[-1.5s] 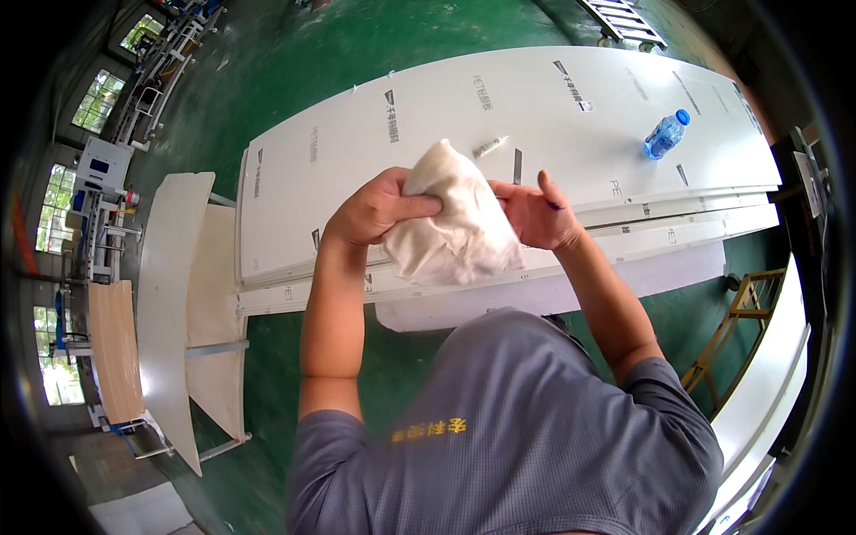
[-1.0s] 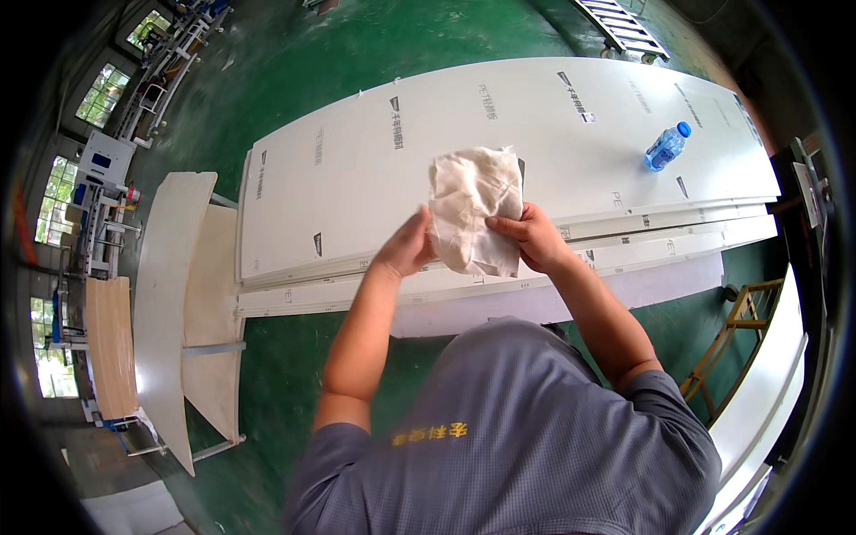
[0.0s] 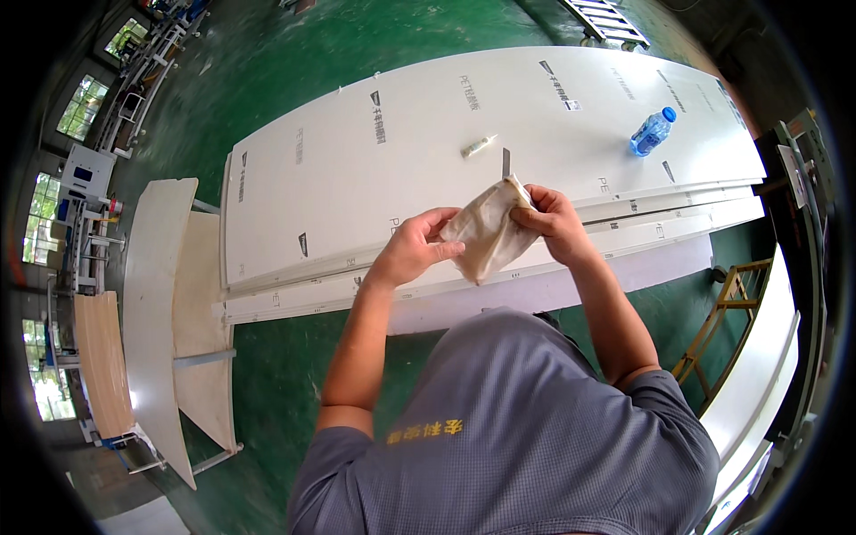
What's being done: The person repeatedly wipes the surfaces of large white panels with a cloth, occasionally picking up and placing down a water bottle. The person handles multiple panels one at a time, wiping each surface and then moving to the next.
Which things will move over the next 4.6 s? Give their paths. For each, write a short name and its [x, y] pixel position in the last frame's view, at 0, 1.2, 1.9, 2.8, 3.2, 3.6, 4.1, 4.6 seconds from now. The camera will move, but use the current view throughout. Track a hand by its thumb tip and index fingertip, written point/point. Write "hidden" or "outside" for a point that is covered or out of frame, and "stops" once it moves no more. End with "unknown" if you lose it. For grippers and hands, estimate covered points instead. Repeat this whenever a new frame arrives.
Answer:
white wiping cloth: [490, 230] [484, 266] [642, 193] [678, 93] [653, 106] [677, 129] [598, 249] [645, 236]
blue plastic water bottle: [653, 132] [653, 132] [653, 132] [667, 121] [651, 135] [660, 133] stops
long narrow white panel: [524, 269] [524, 269] [524, 269] [610, 219] [612, 221] stops
left hand: [465, 247]/[466, 211] [443, 250]/[458, 257] [511, 245]/[504, 221] [517, 260]/[513, 252] [517, 259]/[512, 251] [518, 259]/[513, 249] stops
right hand: [516, 214]/[502, 203] [513, 274]/[493, 266] [636, 194]/[635, 177] [675, 91]/[678, 94] [652, 107]/[657, 109] [671, 137]/[667, 130] [575, 268]/[585, 230] [625, 251]/[641, 225]

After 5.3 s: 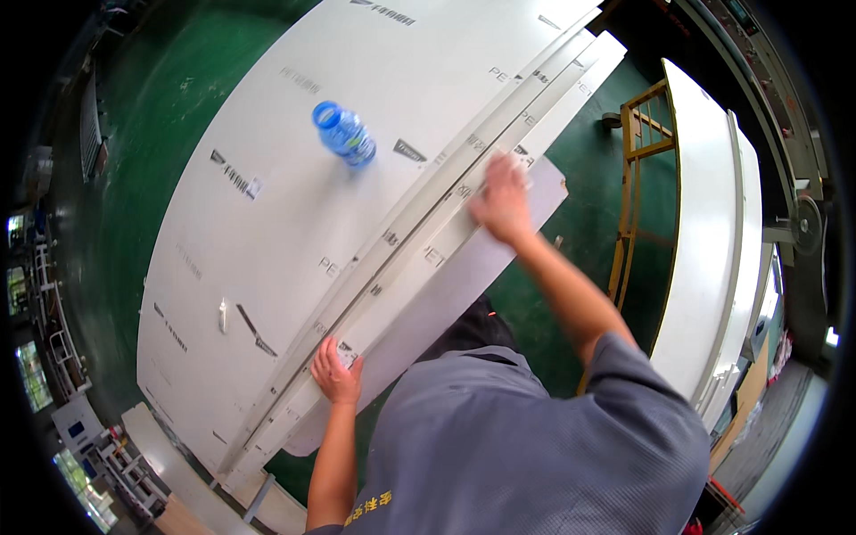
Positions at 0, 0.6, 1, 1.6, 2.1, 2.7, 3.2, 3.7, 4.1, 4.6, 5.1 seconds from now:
white wiping cloth: [508, 174] [559, 103] [582, 72] [603, 63] [591, 75] [469, 225] [318, 378] [327, 370] [303, 410] [274, 437] [238, 471]
long narrow white panel: [354, 345] [433, 254] [426, 266] [420, 263] [426, 260] [346, 354] [345, 344] [345, 354] [348, 354] [258, 451] [231, 490]
left hand: [362, 355]/[332, 338] [411, 313]/[391, 274] [399, 323]/[383, 285] [385, 323]/[376, 291] [412, 316]/[396, 279] [343, 362]/[315, 349] [310, 429]/[282, 417] [298, 461]/[269, 450] [275, 474]/[251, 463] [239, 484]/[244, 476] [241, 485]/[244, 474]

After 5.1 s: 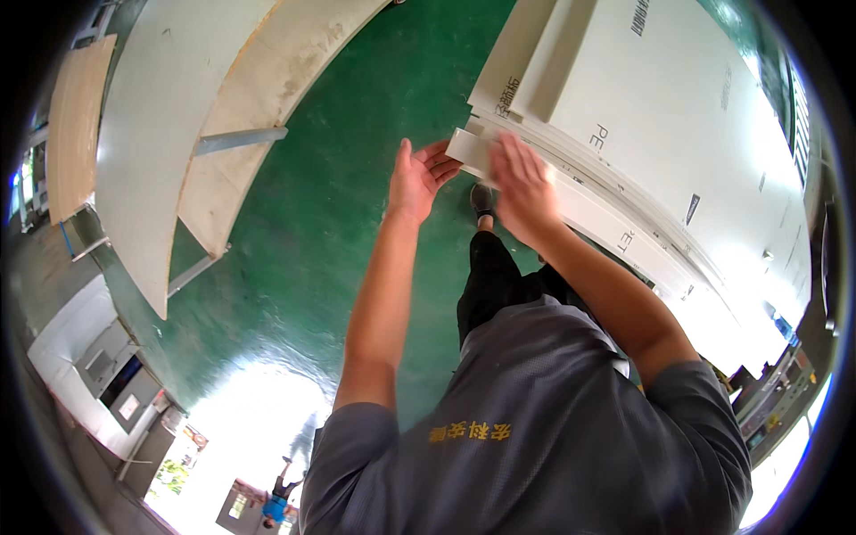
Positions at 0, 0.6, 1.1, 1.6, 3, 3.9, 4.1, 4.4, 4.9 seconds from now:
white wiping cloth: [524, 163] [495, 154] [660, 274] [687, 324] [689, 294] [691, 289] [614, 226] [477, 146] [509, 153]
long narrow white panel: [685, 288] [671, 271] [716, 322] [701, 308] [686, 290] [716, 315] [713, 303] [685, 282] [667, 285]
left hand: [403, 141]/[447, 145] [404, 141]/[445, 142] [602, 248]/[628, 219] [618, 275]/[642, 262] [603, 244]/[631, 219] [400, 126]/[402, 120] [400, 130]/[438, 135] [402, 132]/[441, 132] [411, 130]/[446, 131]
right hand: [500, 187]/[490, 144] [472, 182]/[454, 146] [653, 284]/[663, 260] [695, 324]/[699, 315] [679, 297]/[703, 288] [663, 281]/[696, 272] [574, 241]/[610, 202] [469, 194]/[477, 136] [480, 190]/[487, 128]

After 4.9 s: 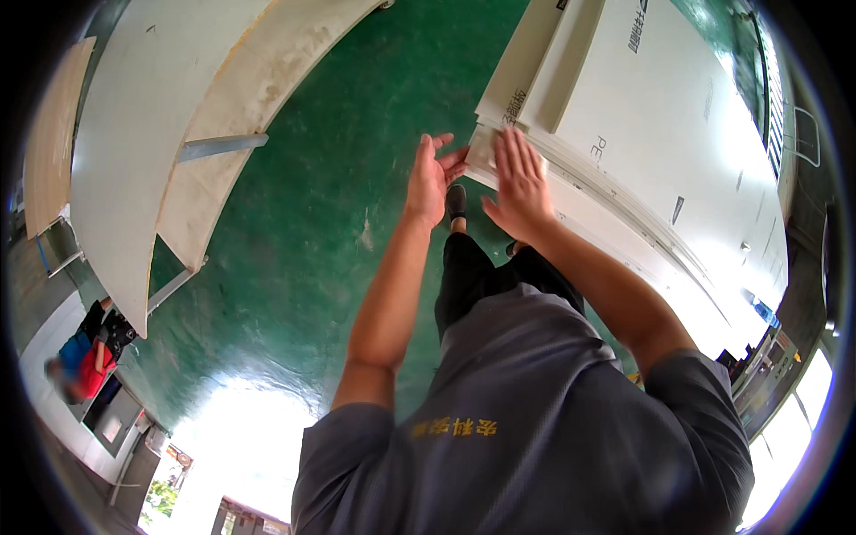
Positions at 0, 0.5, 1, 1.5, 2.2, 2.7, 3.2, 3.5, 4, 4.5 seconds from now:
white wiping cloth: [515, 160] [493, 169] [493, 169] [655, 274] [708, 315] [714, 328] [727, 342] stops
long narrow white panel: [662, 281] [661, 282] [674, 288] [721, 316] [688, 300] [667, 275] [705, 309] [719, 324] stops
left hand: [422, 135]/[451, 138] [417, 133]/[448, 136] [419, 134]/[443, 134] [541, 188]/[546, 163] [662, 268]/[666, 255] [653, 262]/[657, 246] [696, 327]/[710, 313] [705, 333]/[718, 319] stops
right hand: [484, 196]/[495, 136] [498, 202]/[490, 158] [489, 196]/[482, 158] [618, 280]/[651, 254] [692, 316]/[710, 306] [703, 318]/[716, 315] [721, 331]/[728, 333] [724, 336]/[733, 333] stops

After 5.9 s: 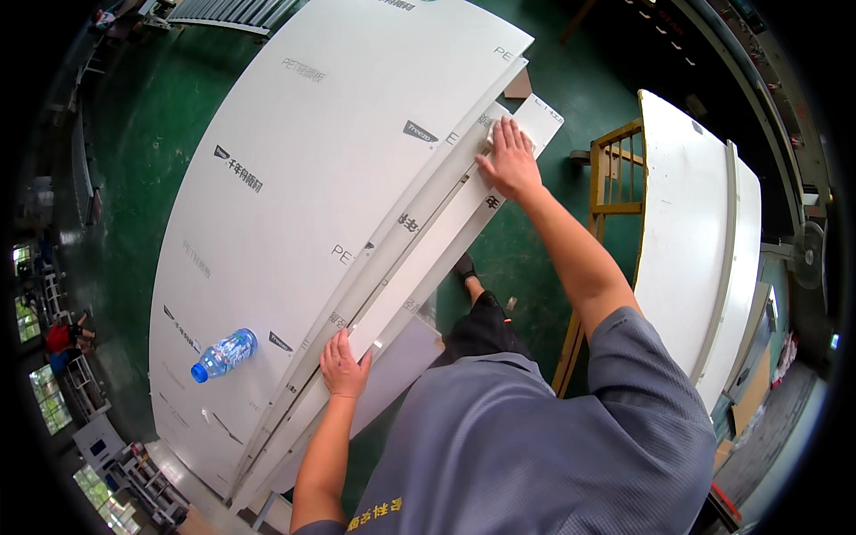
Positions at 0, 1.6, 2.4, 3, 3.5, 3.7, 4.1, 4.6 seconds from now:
white wiping cloth: [503, 135] [488, 162] [404, 290] [459, 354] [512, 411] [593, 470] [580, 508] [577, 513]
long narrow white panel: [310, 401] [315, 396] [299, 419] [286, 454] outside outside [606, 470] [669, 421]
left hand: [368, 354]/[343, 329] [364, 358]/[340, 334] [368, 339]/[343, 323] [291, 455]/[291, 439] outside/[213, 534] outside [617, 451]/[626, 418] [676, 389]/[672, 391]
right hand: [469, 167]/[491, 130] [465, 182]/[491, 140] [421, 319]/[395, 281] [463, 245]/[437, 240] [514, 415]/[502, 408] [592, 462]/[603, 466] [571, 503]/[589, 506] [569, 507]/[583, 511]

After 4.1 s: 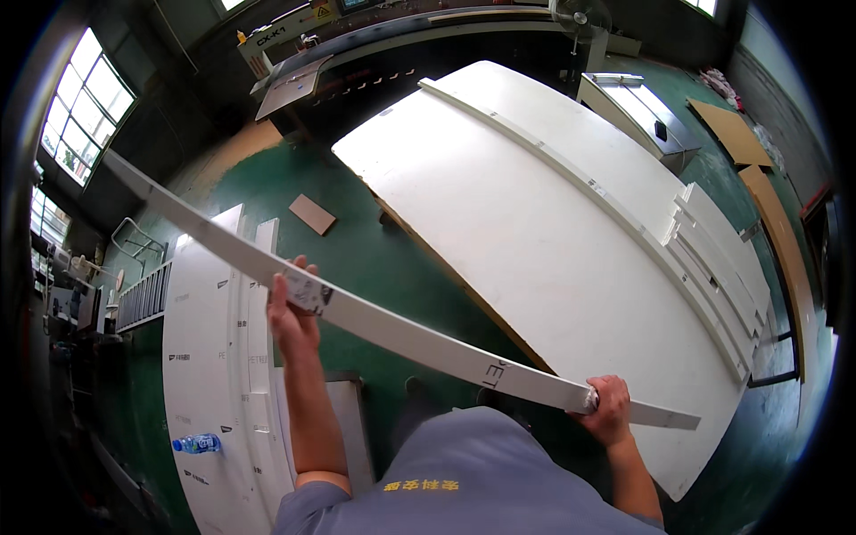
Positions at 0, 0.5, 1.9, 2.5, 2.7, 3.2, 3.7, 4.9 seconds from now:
white wiping cloth: [588, 399] [642, 408] [560, 343] [363, 416] [254, 417] [195, 443] [163, 404] [269, 400]
blue plastic water bottle: [198, 444] [198, 444] [198, 444] [198, 444] [198, 444] [207, 440] [182, 419] [192, 411]
long narrow white panel: [321, 300] [555, 232] [496, 165] stops
left hand: [277, 276]/[289, 263] [539, 216]/[547, 223] [499, 395]/[495, 393] [383, 478]/[387, 474] [372, 503]/[377, 499] [427, 518]/[433, 514] [343, 528]/[338, 531] [315, 518]/[297, 519]
right hand: [573, 406]/[591, 385] [624, 414]/[647, 399] [565, 323]/[552, 325] [350, 407]/[339, 407] [248, 420]/[240, 412] [196, 443]/[192, 440] [162, 405]/[159, 403] [273, 425]/[264, 399]

